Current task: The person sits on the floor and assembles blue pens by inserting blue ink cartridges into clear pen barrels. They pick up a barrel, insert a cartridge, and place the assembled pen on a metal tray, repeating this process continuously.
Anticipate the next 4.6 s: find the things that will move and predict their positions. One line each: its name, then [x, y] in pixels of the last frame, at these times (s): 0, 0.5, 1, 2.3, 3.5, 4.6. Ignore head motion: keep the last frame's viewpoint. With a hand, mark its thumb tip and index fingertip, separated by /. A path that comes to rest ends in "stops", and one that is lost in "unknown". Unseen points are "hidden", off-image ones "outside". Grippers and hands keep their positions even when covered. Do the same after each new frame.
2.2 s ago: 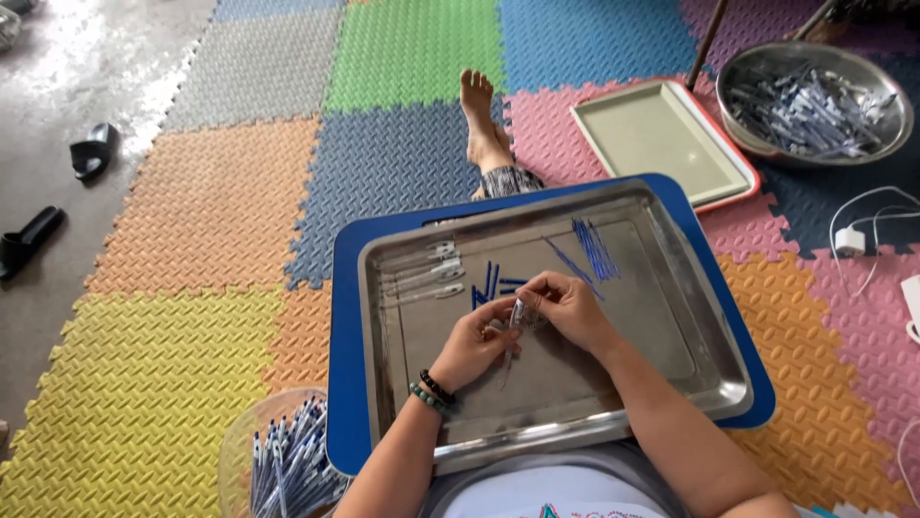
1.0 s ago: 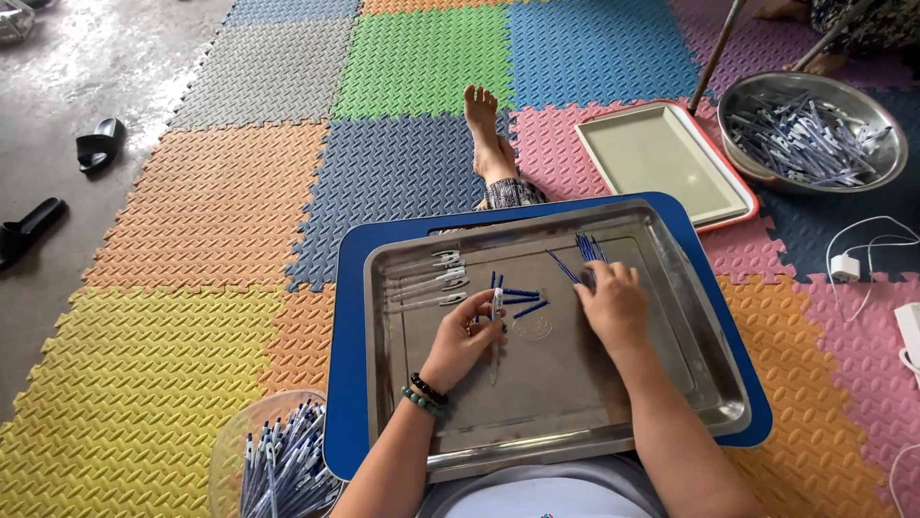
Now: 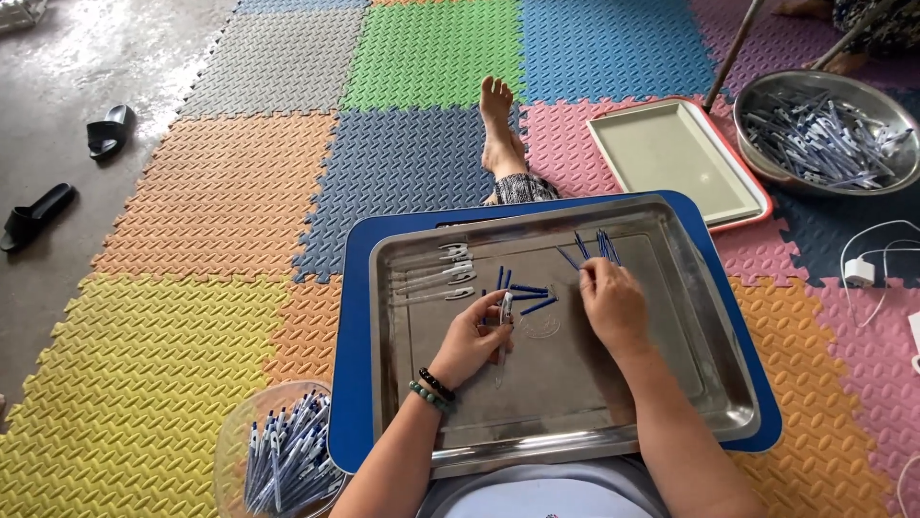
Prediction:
clear pen barrel with white clip: [505, 328] [504, 327] [507, 330] [502, 317] [512, 334] [521, 345]
thin blue ink cartridge: [591, 263] [540, 289] [541, 293] [502, 320] hidden hidden
left hand: [510, 330]/[506, 293] [511, 330]/[507, 290] [514, 332]/[513, 294] [508, 319]/[496, 274] [516, 338]/[516, 297] [529, 350]/[533, 313]
right hand: [585, 273]/[585, 270] [549, 287]/[551, 286] [550, 287]/[551, 287] [540, 310]/[542, 305] [544, 291]/[541, 292] [546, 287]/[551, 283]

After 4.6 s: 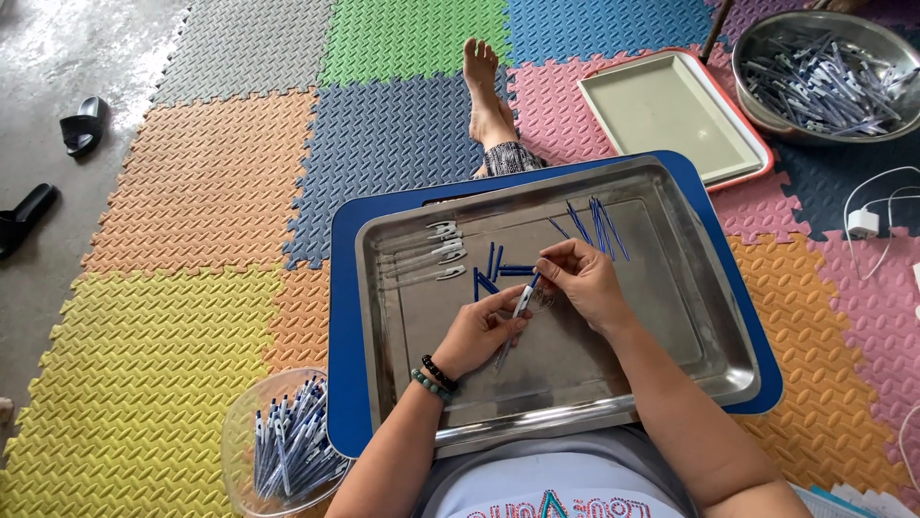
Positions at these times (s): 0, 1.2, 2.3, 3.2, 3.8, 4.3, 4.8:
clear pen barrel with white clip: [515, 321] [524, 309] [520, 309] [268, 432] hidden hidden hidden
clear pen barrel with white clip: [428, 279] [428, 279] [428, 279] [428, 279] [428, 279] [445, 299] [463, 320]
left hand: [523, 326]/[526, 287] [523, 323]/[530, 309] [518, 317]/[526, 303] [277, 433]/[269, 431] [437, 280]/[440, 267] [422, 248]/[422, 239] [463, 319]/[461, 314]
right hand: [537, 261]/[543, 256] [549, 251]/[544, 251] [543, 257]/[536, 262] [518, 273]/[509, 258] [506, 297]/[512, 294] [532, 279]/[534, 275] [529, 291]/[533, 281]

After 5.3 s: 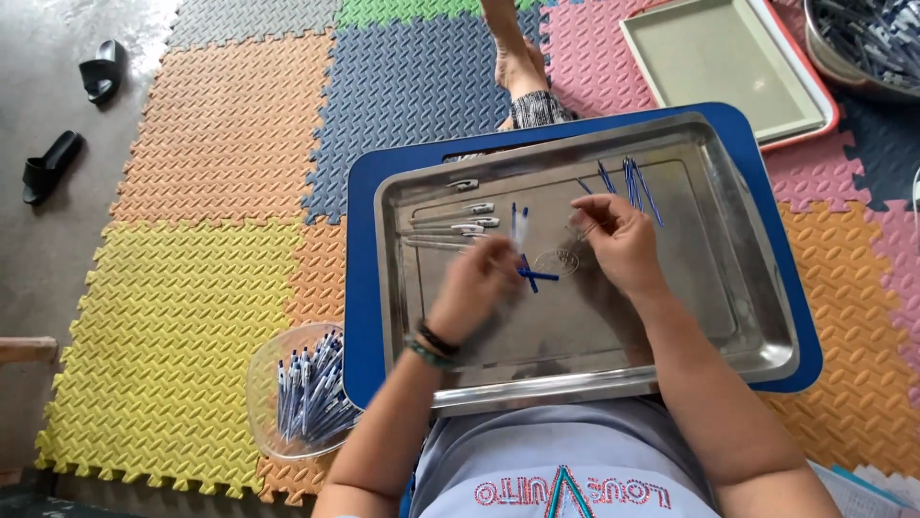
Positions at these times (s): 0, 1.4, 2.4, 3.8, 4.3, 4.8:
clear pen barrel with white clip: [515, 252] [509, 264] [500, 269] [506, 268] stops
thin blue ink cartridge: hidden [600, 207] [557, 233] hidden hidden hidden
short blue pen plunger: hidden hidden hidden [564, 216] [542, 239] [549, 230]
right hand: [573, 213]/[574, 207] [613, 215]/[617, 215] [577, 220]/[574, 219] [571, 221]/[569, 216] [545, 238]/[540, 239] [562, 227]/[559, 224]

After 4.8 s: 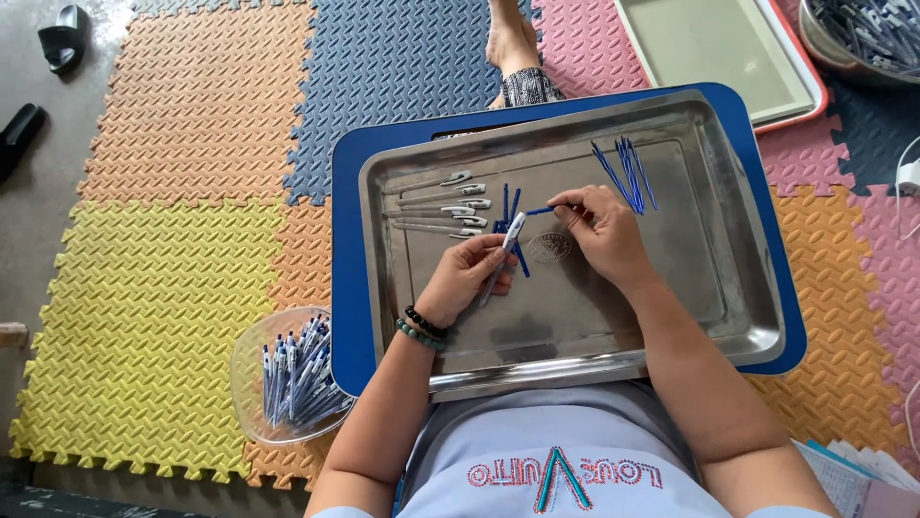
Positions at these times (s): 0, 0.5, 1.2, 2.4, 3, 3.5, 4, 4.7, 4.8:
clear pen barrel with white clip: [502, 255] [502, 255] [508, 260] [512, 258] [516, 255] [515, 258] [518, 258] [452, 246] [396, 237]
short blue pen plunger: [543, 210] [547, 218] [551, 224] [541, 233] hidden hidden hidden hidden hidden
left hand: [504, 251]/[512, 241] [503, 257]/[511, 247] [507, 264]/[516, 254] [511, 261]/[519, 254] [515, 259]/[525, 255] [513, 263]/[520, 257] [515, 265]/[522, 256] [457, 257]/[465, 230] [388, 248]/[393, 235]
right hand: [557, 208]/[554, 204] [558, 212]/[553, 210] [555, 211]/[557, 209] [540, 224]/[539, 230] [546, 220]/[545, 228] [547, 220]/[553, 240] [548, 215]/[560, 249] [607, 219]/[579, 211] [626, 201]/[622, 205]

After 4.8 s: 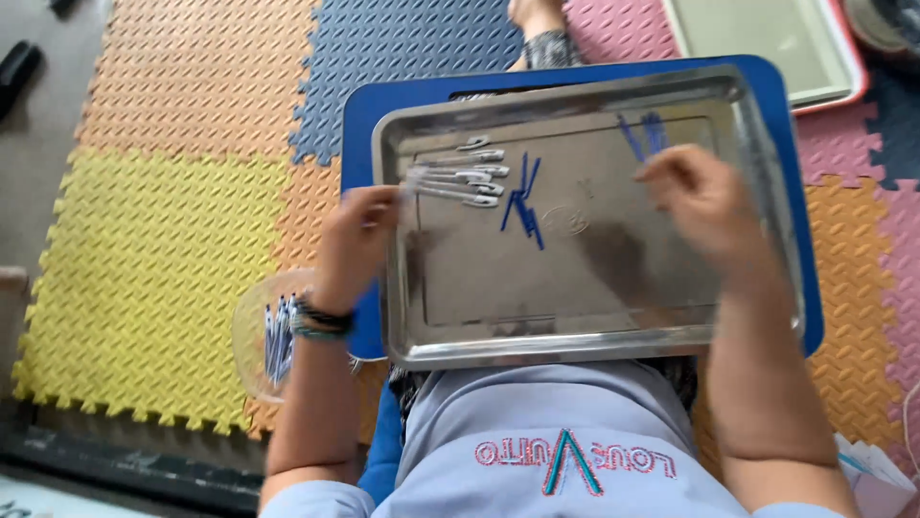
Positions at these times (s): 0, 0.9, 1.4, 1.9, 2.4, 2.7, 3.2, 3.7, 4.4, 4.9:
clear pen barrel with white clip: [457, 197] [457, 197] [467, 200] [545, 241] [542, 241] [537, 237] [529, 228] [518, 224] stops
thin blue ink cartridge: hidden hidden hidden hidden hidden hidden [641, 143] [642, 149] [579, 174] [583, 174]
short blue pen plunger: hidden hidden [525, 202] [568, 181] [564, 187] stops
left hand: [393, 210]/[398, 196] [436, 199]/[443, 180] [468, 205]/[463, 195] [544, 233]/[552, 210] [540, 232]/[548, 210] [537, 231]/[545, 208] [526, 217]/[533, 193] [515, 210]/[518, 189] [517, 216]/[524, 196] [521, 220]/[530, 204]
right hand: [648, 170]/[643, 174] [425, 323]/[424, 326] [528, 233]/[527, 223] [573, 169]/[577, 162] [562, 180]/[565, 174] [557, 188]/[555, 190] [645, 162]/[653, 159] [648, 165]/[656, 164] [596, 168]/[588, 167] [596, 168]/[589, 168]

